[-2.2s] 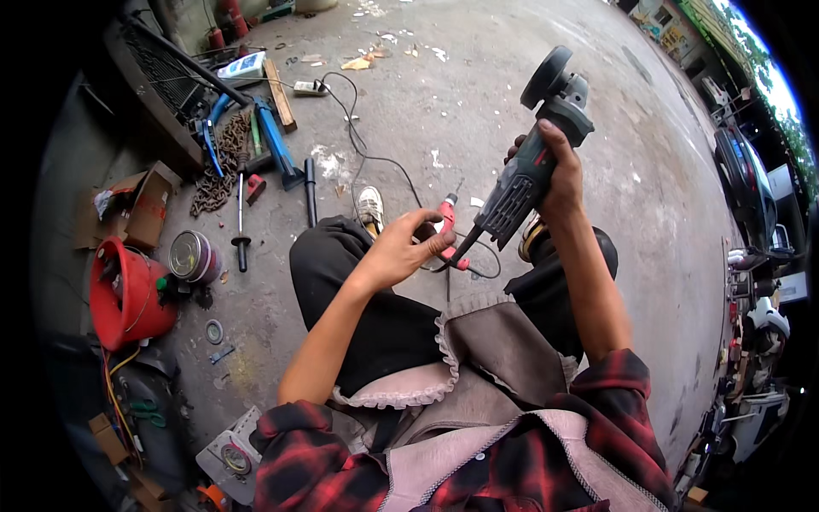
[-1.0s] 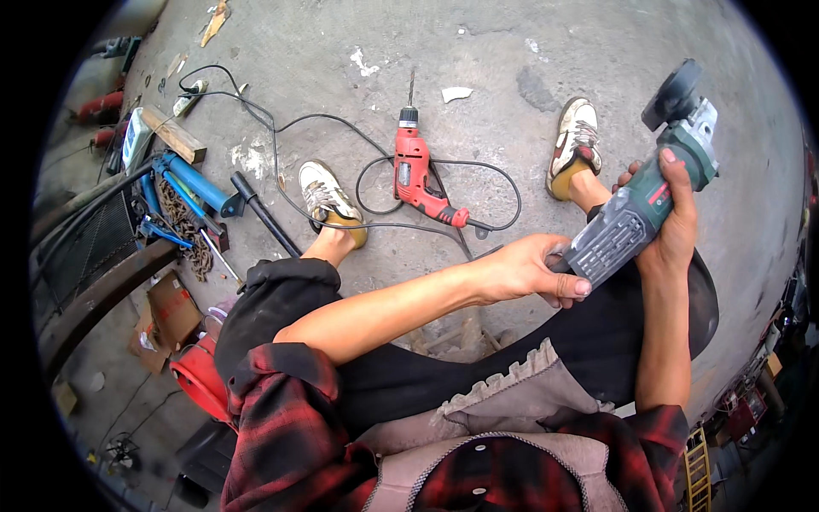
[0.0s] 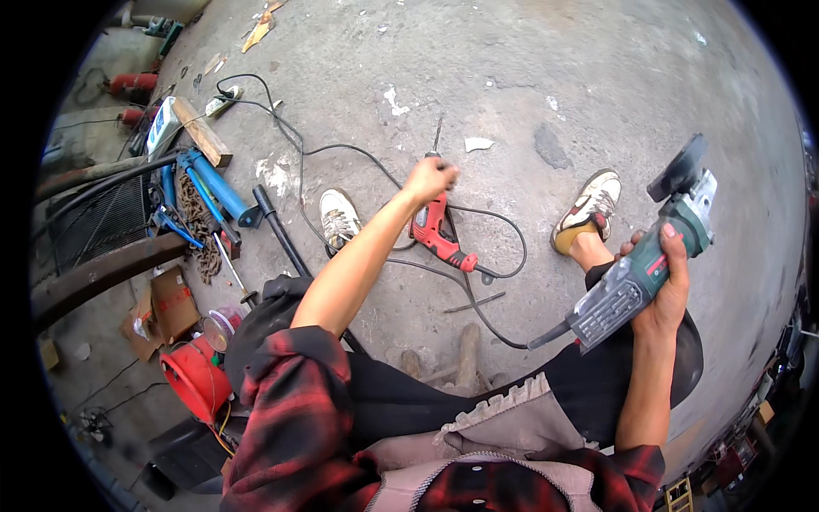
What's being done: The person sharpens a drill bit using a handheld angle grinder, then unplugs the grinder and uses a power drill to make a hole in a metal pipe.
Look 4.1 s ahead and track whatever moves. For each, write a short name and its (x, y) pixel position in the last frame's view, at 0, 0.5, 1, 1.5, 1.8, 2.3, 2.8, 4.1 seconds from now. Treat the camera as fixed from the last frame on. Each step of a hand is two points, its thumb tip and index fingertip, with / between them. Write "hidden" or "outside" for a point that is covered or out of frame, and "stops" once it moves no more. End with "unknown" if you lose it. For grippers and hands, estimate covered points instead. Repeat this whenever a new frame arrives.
green and silver angle grinder: (650, 259) (639, 255) (619, 247) (641, 268) (583, 293) (560, 304) (565, 307) (572, 310)
red power drill with bit: (430, 215) (434, 214) (435, 233) (358, 250) (367, 273) (362, 260) (367, 267) (366, 270)
left hand: (459, 170)/(455, 173) (462, 167)/(453, 174) (463, 186)/(450, 190) (396, 131)/(373, 137) (404, 172)/(383, 170) (417, 191)/(396, 183) (430, 197)/(403, 191) (424, 201)/(405, 196)
right hand: (673, 226)/(648, 230) (661, 225)/(640, 230) (620, 229)/(606, 229) (591, 308)/(623, 255) (537, 349)/(586, 273) (528, 363)/(577, 293) (531, 366)/(585, 296) (535, 366)/(588, 302)

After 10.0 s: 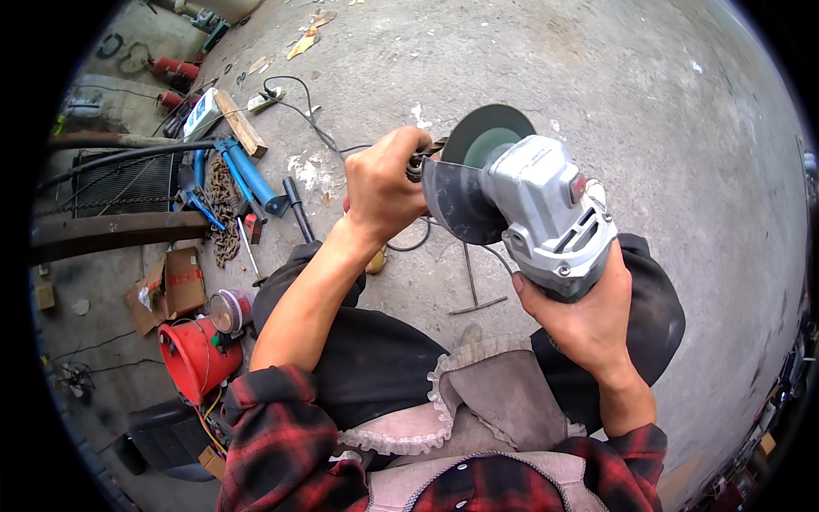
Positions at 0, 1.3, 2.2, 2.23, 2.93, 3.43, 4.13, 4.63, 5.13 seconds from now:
green and silver angle grinder: (545, 223) (546, 220) (548, 218) (550, 218) (561, 221) (560, 217) (570, 217) (559, 218) (557, 216)
left hand: (451, 162)/(426, 150) (446, 157)/(425, 148) (438, 158)/(423, 150) (437, 157)/(423, 149) (431, 148)/(422, 145) (431, 150)/(423, 146) (428, 149)/(419, 146) (430, 149)/(421, 147) (436, 154)/(425, 149)
right hand: (521, 276)/(562, 222) (523, 275)/(562, 219) (523, 272)/(564, 217) (525, 272)/(566, 217) (530, 274)/(574, 217) (530, 270)/(573, 217) (536, 270)/(580, 216) (530, 273)/(572, 218) (527, 273)/(569, 217)

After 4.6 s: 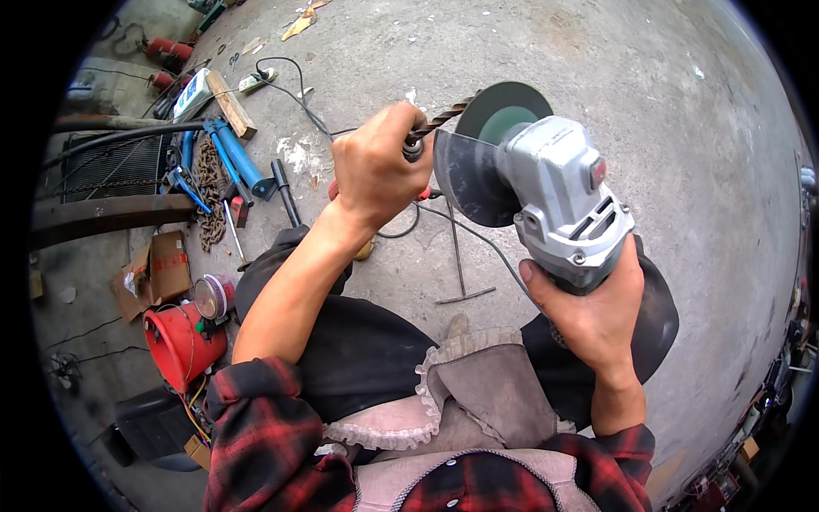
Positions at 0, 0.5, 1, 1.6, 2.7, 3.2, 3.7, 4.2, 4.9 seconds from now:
green and silver angle grinder: (562, 210) (559, 208) (574, 208) (552, 207) (609, 208) (624, 213) (618, 216) (642, 218) (646, 236)
red power drill with bit: (392, 174) (394, 176) (389, 174) (388, 173) (388, 190) (391, 193) (397, 191) (410, 175) (443, 179)
left hand: (428, 132)/(419, 129) (434, 137)/(423, 132) (421, 132)/(410, 127) (446, 145)/(418, 133) (414, 132)/(397, 137) (415, 139)/(397, 143) (421, 140)/(405, 142) (411, 115)/(400, 122) (447, 179)/(436, 178)
right hand: (529, 266)/(574, 211) (526, 265)/(572, 210) (541, 261)/(583, 211) (526, 270)/(569, 205) (575, 242)/(604, 201) (590, 242)/(612, 209) (585, 246)/(614, 206) (609, 235)/(634, 208) (624, 244)/(641, 236)

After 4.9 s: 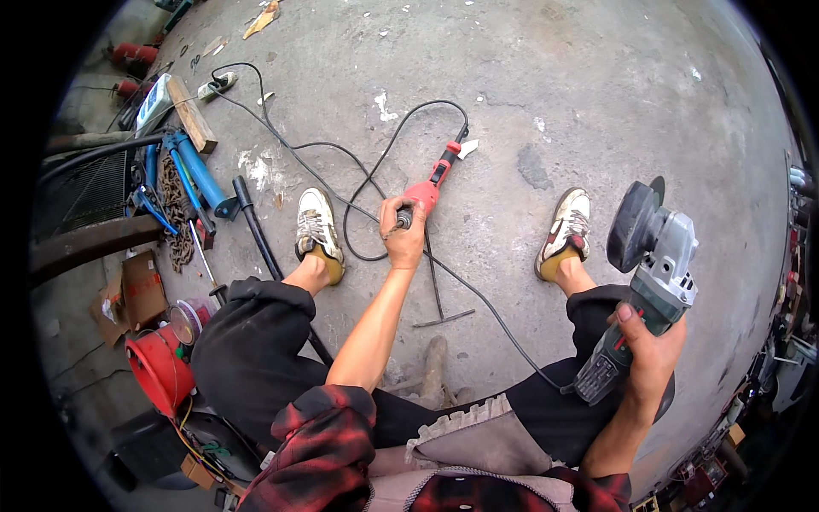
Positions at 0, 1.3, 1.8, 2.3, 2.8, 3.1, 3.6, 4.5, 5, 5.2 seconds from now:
green and silver angle grinder: (650, 294) (674, 307) (655, 312) (649, 307) (653, 303) (652, 302) (644, 304) (609, 296) (550, 321) (547, 316)
red power drill with bit: (417, 201) (411, 154) (298, 247) (340, 206) (416, 157) (424, 159) (427, 163) (277, 162) (301, 169) (311, 178)
left hand: (422, 201)/(410, 200) (463, 164)/(445, 158) (391, 204)/(343, 215) (410, 126)/(361, 128) (452, 139)/(424, 140) (464, 169)/(452, 143) (449, 191)/(457, 175) (352, 92)/(323, 100) (382, 115)/(352, 110) (403, 132)/(368, 120)
right hand: (626, 305)/(643, 290) (660, 312)/(660, 294) (624, 328)/(645, 290) (612, 331)/(635, 291) (629, 311)/(642, 296) (625, 314)/(631, 300) (619, 311)/(625, 304) (545, 339)/(592, 294) (482, 380)/(553, 324) (477, 377)/(555, 315)

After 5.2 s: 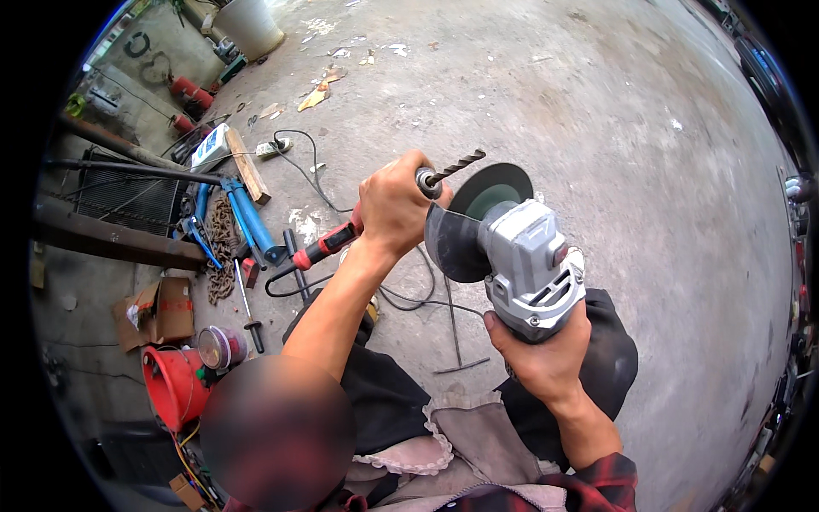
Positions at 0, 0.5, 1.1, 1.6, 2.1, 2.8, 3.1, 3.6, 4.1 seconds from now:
green and silver angle grinder: (529, 273) (531, 271) (540, 275) (536, 278) (535, 274) (537, 273) (539, 271) (540, 269) (546, 272)
left hand: (445, 183)/(426, 176) (463, 188)/(434, 180) (448, 185)/(430, 177) (447, 183)/(430, 182) (462, 195)/(438, 183) (466, 200)/(439, 185) (467, 200)/(441, 185) (464, 199)/(441, 185) (454, 185)/(437, 180)
right hand: (489, 318)/(535, 275) (491, 318)/(539, 272) (498, 320)/(545, 276) (497, 328)/(544, 278) (496, 327)/(542, 280) (500, 326)/(546, 277) (501, 325)/(547, 274) (505, 323)/(550, 274) (507, 325)/(553, 278)

